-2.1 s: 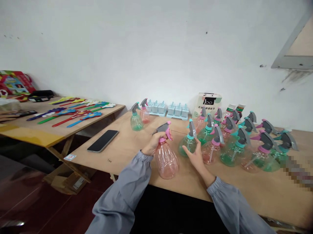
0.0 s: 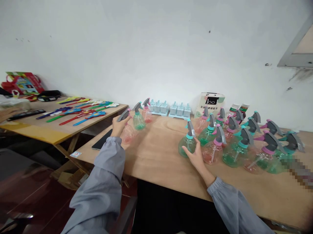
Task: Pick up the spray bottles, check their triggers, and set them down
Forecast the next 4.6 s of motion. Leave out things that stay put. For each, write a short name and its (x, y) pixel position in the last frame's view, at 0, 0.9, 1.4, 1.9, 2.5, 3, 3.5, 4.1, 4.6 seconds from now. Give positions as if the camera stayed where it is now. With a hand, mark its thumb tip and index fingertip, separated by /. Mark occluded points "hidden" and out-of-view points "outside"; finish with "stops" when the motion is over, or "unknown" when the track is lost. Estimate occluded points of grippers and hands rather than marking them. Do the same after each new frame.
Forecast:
green spray bottle: (188, 142) (188, 142) (187, 143) (180, 147) (167, 152) (168, 152) (170, 151) (170, 151) hidden
pink spray bottle: (214, 149) (214, 149) (214, 149) (214, 149) (204, 148) (194, 144) stops
left hand: (132, 116)/(129, 114) (131, 114)/(123, 111) (125, 118)/(105, 114) (189, 140)/(180, 124) (170, 134)/(173, 129) (169, 135)/(173, 132) (169, 134)/(172, 132) (168, 133)/(171, 131) unknown
right hand: (183, 146)/(192, 137) (183, 146)/(192, 138) (181, 147)/(191, 138) (186, 153)/(188, 141) (197, 151)/(209, 143) (189, 147)/(199, 139) stops

